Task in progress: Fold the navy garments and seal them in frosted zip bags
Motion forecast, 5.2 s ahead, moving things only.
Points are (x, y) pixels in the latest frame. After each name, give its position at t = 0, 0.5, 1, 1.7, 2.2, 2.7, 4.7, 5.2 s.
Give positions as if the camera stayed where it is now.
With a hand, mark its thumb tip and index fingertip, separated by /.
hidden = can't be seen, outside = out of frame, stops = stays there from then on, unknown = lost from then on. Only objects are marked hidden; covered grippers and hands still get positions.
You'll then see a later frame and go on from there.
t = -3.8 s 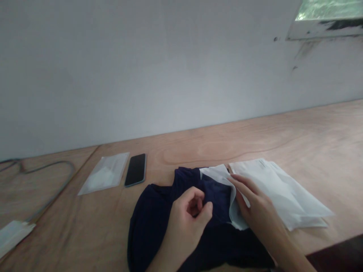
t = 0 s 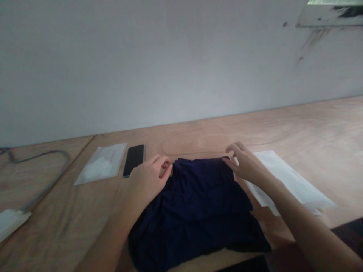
navy garment: (197, 193) (198, 208) (199, 209) (199, 209) (194, 212) (195, 207) (189, 206) (209, 203)
right hand: (227, 159)/(227, 157) (257, 206)/(255, 208) (227, 217)/(216, 198) (214, 215)/(203, 187) (272, 261)/(256, 242) (248, 202)/(239, 196) (165, 173)/(160, 172) (195, 174)/(187, 176)

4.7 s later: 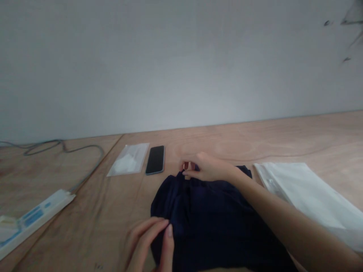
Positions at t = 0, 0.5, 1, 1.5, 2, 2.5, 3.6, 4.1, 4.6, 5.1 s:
navy garment: (209, 210) (230, 211) (233, 207) (251, 202) (247, 206) (212, 203) (215, 205) (215, 205) (218, 208) (218, 211)
frosted zip bag: hidden hidden hidden hidden hidden hidden (290, 190) (255, 183) (244, 178) (224, 177)
right hand: (186, 174)/(182, 172) (215, 178)/(207, 179) (208, 176)/(206, 175) (269, 183)/(262, 183) (261, 203)/(252, 191) (230, 205)/(219, 187) (288, 185)/(287, 191) (259, 204)/(241, 203) (260, 193)/(243, 195) (230, 196)/(224, 185)

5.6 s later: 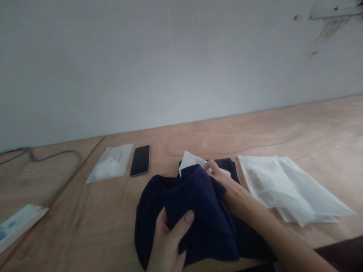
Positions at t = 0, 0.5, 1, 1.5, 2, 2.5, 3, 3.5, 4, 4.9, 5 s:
navy garment: (199, 212) (197, 203) (195, 200) (195, 200) (197, 197) (196, 193) (196, 193) (204, 198) stops
frosted zip bag: (197, 163) (201, 168) (202, 174) (202, 171) (206, 174) (206, 181) (203, 187) (207, 195) stops
left hand: (191, 209)/(183, 195) (195, 200)/(192, 190) (192, 195)/(189, 184) (190, 187)/(185, 181) (199, 190)/(188, 179) (195, 183)/(181, 175) (198, 191)/(181, 176) (197, 188)/(195, 178) (204, 187)/(200, 181) (203, 228)/(198, 248) (209, 231)/(202, 251)
right hand: (212, 189)/(197, 188) (219, 196)/(192, 179) (216, 194)/(208, 190) (222, 196)/(217, 200) (222, 201)/(217, 202) (214, 217)/(209, 218) (214, 191)/(208, 168) (218, 188)/(212, 169) (215, 193)/(210, 169) (222, 227)/(213, 220) (219, 232)/(211, 232)

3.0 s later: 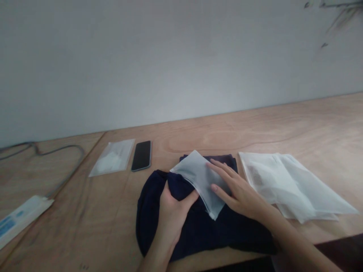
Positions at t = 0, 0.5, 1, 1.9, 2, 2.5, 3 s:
navy garment: (196, 187) (203, 193) (206, 195) (205, 193) (205, 193) (207, 202) (199, 216)
frosted zip bag: (203, 181) (206, 190) (205, 191) (204, 189) (204, 189) (207, 197) (200, 210)
left hand: (198, 185)/(181, 170) (196, 183)/(195, 173) (204, 181)/(200, 176) (202, 221)/(196, 240) (208, 224)/(200, 243) (201, 214)/(195, 224) (180, 175)/(177, 183)
right hand: (214, 186)/(208, 163) (218, 183)/(212, 165) (215, 188)/(210, 165) (220, 221)/(212, 214) (218, 226)/(210, 225) (214, 235)/(204, 242) unknown

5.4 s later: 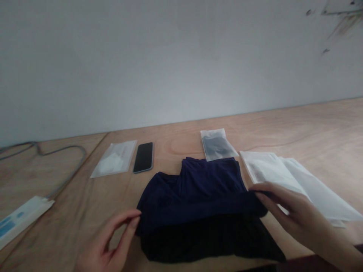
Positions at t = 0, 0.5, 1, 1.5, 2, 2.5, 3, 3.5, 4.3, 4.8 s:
navy garment: (200, 200) (202, 194) (205, 189) (200, 197) (184, 202) (210, 193) (209, 197) (232, 185) (226, 194) (201, 199)
right hand: (260, 200)/(250, 192) (242, 183)/(236, 179) (239, 165)/(235, 164) (233, 181)/(229, 180) (157, 180)/(154, 179) (205, 172)/(200, 174) (181, 177)/(185, 175) (238, 166)/(232, 166) (230, 190)/(224, 180) (216, 204)/(202, 196)

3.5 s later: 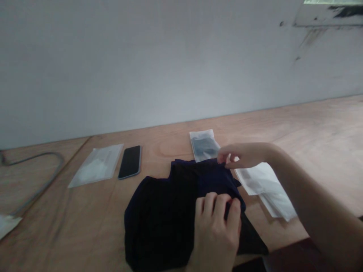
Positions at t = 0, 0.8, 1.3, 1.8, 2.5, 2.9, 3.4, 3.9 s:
navy garment: (218, 186) (213, 196) (189, 203) (189, 206) (189, 206) (189, 206) (189, 206) (195, 206)
frosted zip bag: (255, 177) (255, 177) (255, 177) (247, 165) (221, 174) (212, 178) (213, 178) (220, 172)
left hand: (232, 209)/(238, 203) (195, 209)/(197, 197) (173, 224)/(185, 209) (161, 221)/(165, 209) (165, 217)/(165, 206) (170, 215)/(167, 205) (172, 214)/(168, 205) (185, 208)/(178, 206)
right hand: (225, 167)/(220, 167) (218, 191)/(211, 181) (204, 206)/(190, 199) (234, 171)/(236, 168) (225, 182)/(227, 187) (208, 188)/(213, 194) (211, 184)/(214, 193) (219, 181)/(219, 185)

